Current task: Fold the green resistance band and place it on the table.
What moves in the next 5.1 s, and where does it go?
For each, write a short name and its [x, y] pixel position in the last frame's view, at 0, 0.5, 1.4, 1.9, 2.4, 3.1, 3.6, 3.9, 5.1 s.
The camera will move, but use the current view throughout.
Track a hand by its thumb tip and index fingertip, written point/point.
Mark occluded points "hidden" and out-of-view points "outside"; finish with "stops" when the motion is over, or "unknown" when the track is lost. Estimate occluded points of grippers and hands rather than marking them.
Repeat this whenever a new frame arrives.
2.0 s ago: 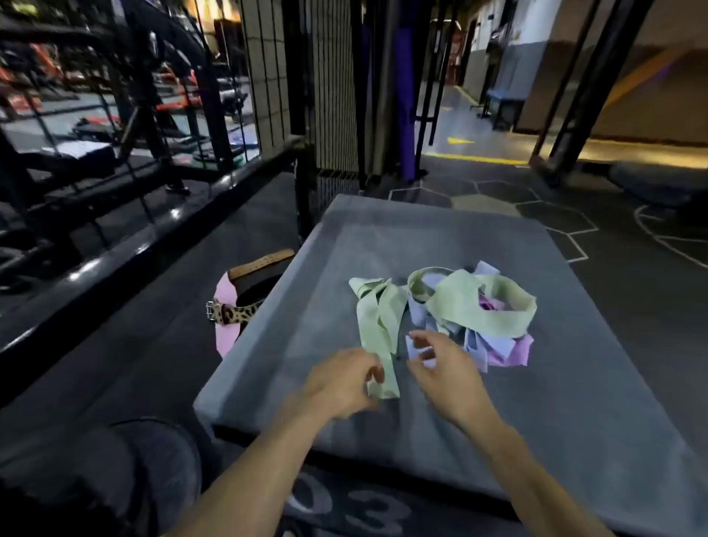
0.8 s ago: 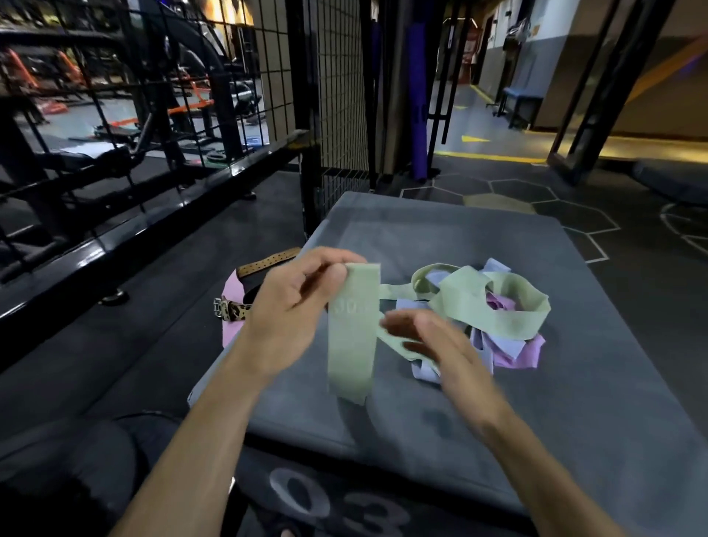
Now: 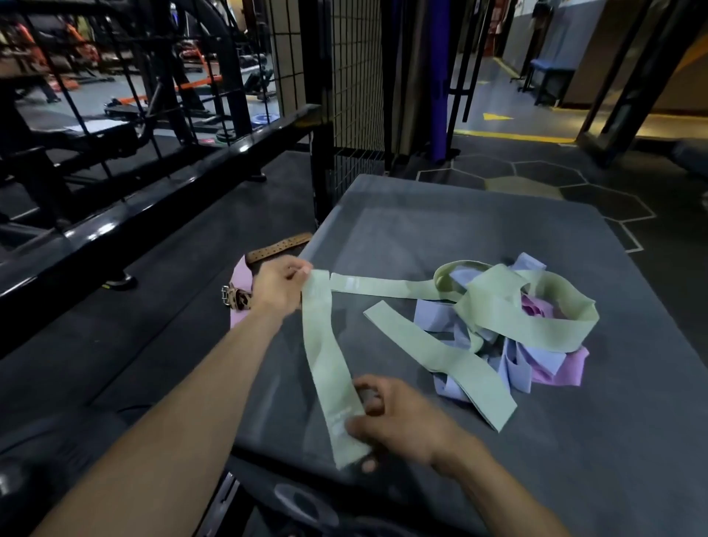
green resistance band: [330, 371] [330, 388] [330, 388] [330, 388] [330, 388] [330, 388] [330, 388] [330, 388] hidden
green resistance band: [387, 288] [394, 286] [402, 249] [411, 362] [330, 332] [348, 368] [332, 342] [295, 329] [324, 339]
green resistance band: [445, 358] [402, 323] [621, 426] [505, 468] stops
left hand: [304, 268]/[313, 271] [342, 280]/[330, 287] [377, 228]/[383, 208] [353, 230]/[362, 223] [237, 257]/[244, 261] [250, 388]/[257, 382] [280, 422]/[287, 411] [319, 416]/[323, 407] [308, 364]/[302, 359]
right hand: [350, 425]/[343, 402] [415, 377]/[403, 349] [506, 361]/[497, 350] [422, 313]/[373, 344] [416, 386]/[403, 378] [445, 320]/[440, 321] [402, 271]/[400, 270] [328, 275]/[321, 272] [346, 271]/[340, 270]

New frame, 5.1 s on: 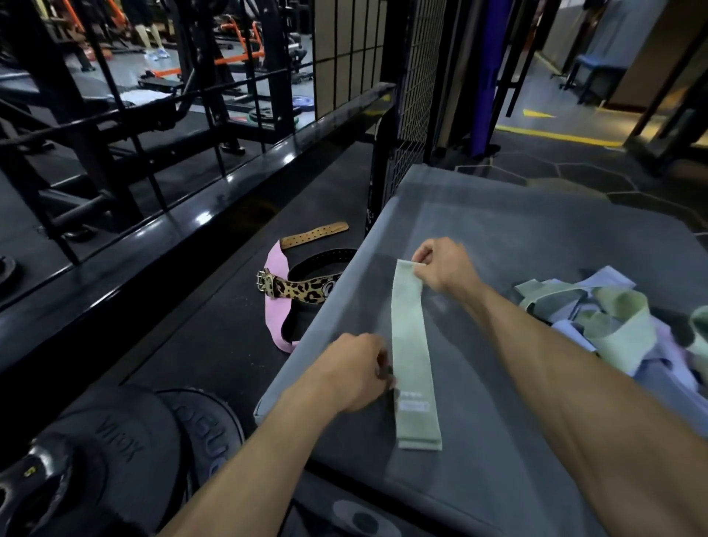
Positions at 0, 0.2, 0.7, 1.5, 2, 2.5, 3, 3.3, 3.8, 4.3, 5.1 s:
green resistance band: [412, 349] [415, 352] [451, 345] stops
green resistance band: outside outside outside outside hidden hidden hidden outside outside [652, 445] [447, 356]
left hand: [392, 376]/[383, 368] [411, 398]/[401, 377] [401, 416]/[415, 404] [529, 419]/[537, 410] [682, 341]/[701, 324] [644, 471]/[626, 440] [537, 419]/[539, 412] [468, 366]/[475, 356] [409, 324]/[425, 331] [374, 371]/[389, 364] [416, 431]/[409, 451]
right hand: [424, 271]/[415, 270] [423, 281]/[427, 267] [454, 381]/[454, 367] outside outside outside [706, 363]/[699, 389] [693, 417]/[684, 417] [689, 395]/[690, 388] [632, 346]/[643, 341] [435, 263]/[430, 260]

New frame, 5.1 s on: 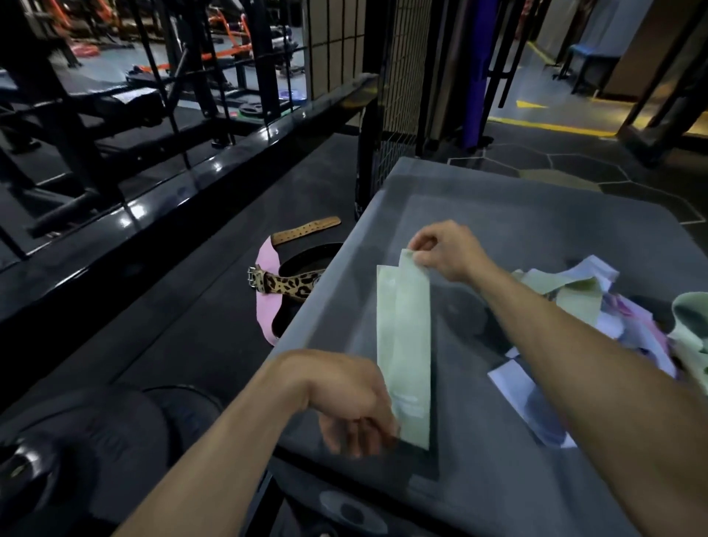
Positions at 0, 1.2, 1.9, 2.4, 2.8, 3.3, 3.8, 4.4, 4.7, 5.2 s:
green resistance band: [413, 345] [394, 342] [395, 347] [408, 370] stops
green resistance band: [575, 297] [575, 297] [575, 297] [569, 316] [614, 289] [641, 430] [569, 369] [503, 381] [528, 369] [452, 344]
left hand: [394, 423]/[386, 443] [381, 414]/[371, 433] [390, 393]/[368, 410] [437, 370]/[407, 382] [475, 347]/[458, 354] [683, 418]/[643, 346] [555, 405]/[551, 393] [521, 309]/[570, 289] [544, 319]/[569, 270] [363, 237]/[372, 216]
right hand: [418, 254]/[413, 251] [396, 264]/[388, 263] [408, 368]/[413, 356] [572, 368]/[587, 341] outside/[705, 275] outside outside [607, 363]/[603, 353] [572, 356]/[568, 368] [544, 458]/[520, 417]

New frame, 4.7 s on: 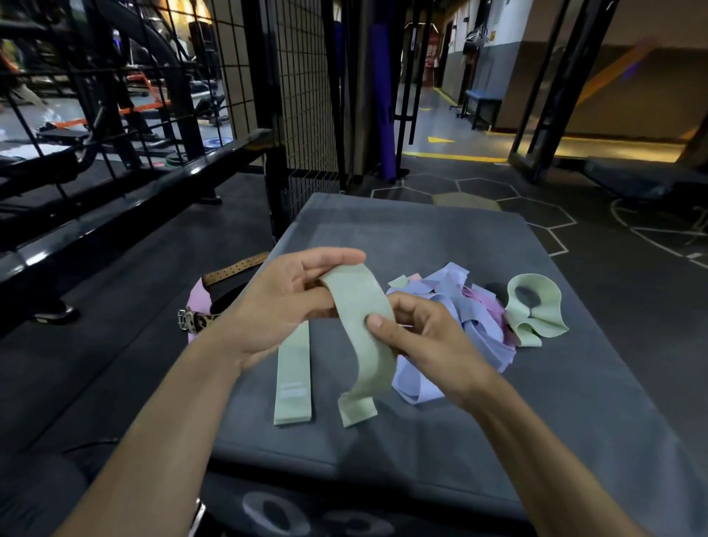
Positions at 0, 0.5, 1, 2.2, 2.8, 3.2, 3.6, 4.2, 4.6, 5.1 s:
green resistance band: [370, 341] [322, 336] [320, 324] [312, 339] [291, 328] [281, 331] [290, 340] stops
left hand: [345, 296]/[360, 261] [233, 259]/[238, 242] [228, 295]/[235, 290] [241, 307]/[243, 304] [266, 239]/[263, 240] [293, 264]/[287, 265] [302, 286]/[293, 286] [312, 288]/[297, 284] [310, 282]/[294, 283] [291, 281]/[297, 286]
right hand: [370, 319]/[369, 327] [373, 399]/[362, 376] [409, 352]/[408, 350] [397, 332]/[395, 329] [360, 410]/[361, 396] [295, 396]/[297, 373] [297, 397]/[306, 382] [289, 384]/[310, 381] stops

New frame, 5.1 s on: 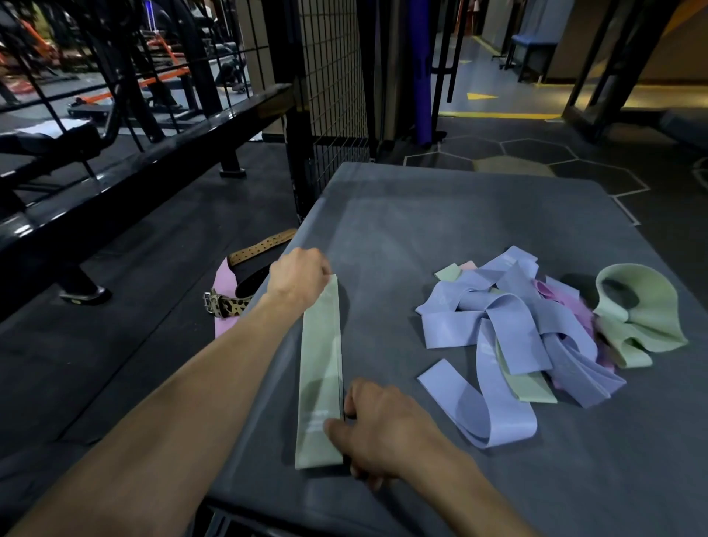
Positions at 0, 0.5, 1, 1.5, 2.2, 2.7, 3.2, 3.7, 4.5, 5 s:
green resistance band: [528, 385] [528, 385] [528, 385] [528, 385] [528, 385] [519, 373] [703, 298] [697, 534] [467, 399] [340, 396]
left hand: [318, 273]/[325, 279] [325, 276]/[329, 278] [330, 274]/[330, 276] [337, 275]/[325, 274] [315, 351]/[292, 345] [452, 415]/[448, 419] [450, 349]/[470, 347] [602, 370]/[596, 327] [334, 398]/[336, 386] [278, 256]/[271, 255]
right hand: [323, 418]/[345, 410] [322, 422]/[343, 409] [326, 420]/[342, 412] [331, 425]/[341, 413] [378, 426]/[379, 397] [558, 386]/[545, 383] outside outside/[707, 234] [621, 307]/[611, 307] [436, 470]/[433, 444]

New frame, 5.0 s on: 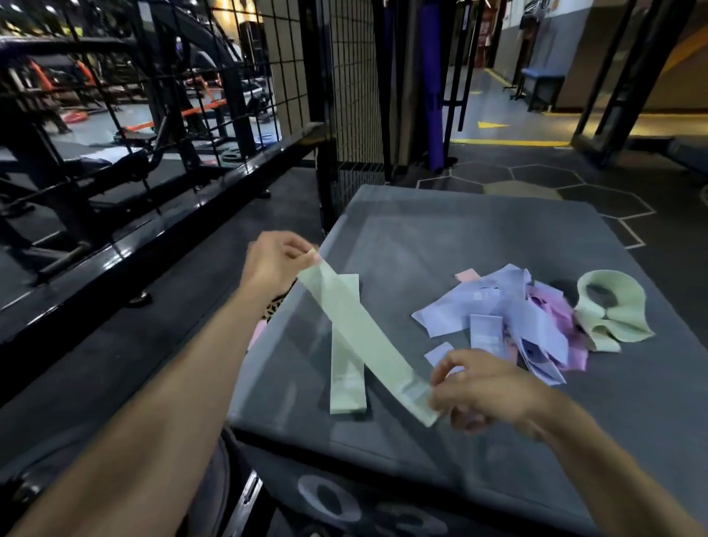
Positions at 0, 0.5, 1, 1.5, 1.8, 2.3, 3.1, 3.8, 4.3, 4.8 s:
green resistance band: [367, 340] [349, 331] [348, 333] [351, 337] [352, 335] [372, 332] stops
green resistance band: hidden hidden hidden hidden hidden hidden [618, 307] [530, 351] [476, 352] [430, 324]
left hand: [317, 254]/[312, 253] [351, 266]/[349, 263] [358, 277]/[356, 275] [364, 282]/[348, 270] [360, 279]/[351, 269] [390, 285]/[366, 264] [464, 318]/[461, 311] [516, 333]/[521, 318] [408, 273]/[430, 269] [337, 243]/[356, 240]
right hand: [434, 405]/[433, 391] [349, 380]/[355, 376] [342, 375]/[356, 376] [351, 368]/[369, 369] [352, 372]/[362, 366] [417, 351]/[415, 338] [592, 339]/[590, 334] [570, 277]/[570, 288] [527, 291]/[520, 308] [489, 392]/[480, 359]

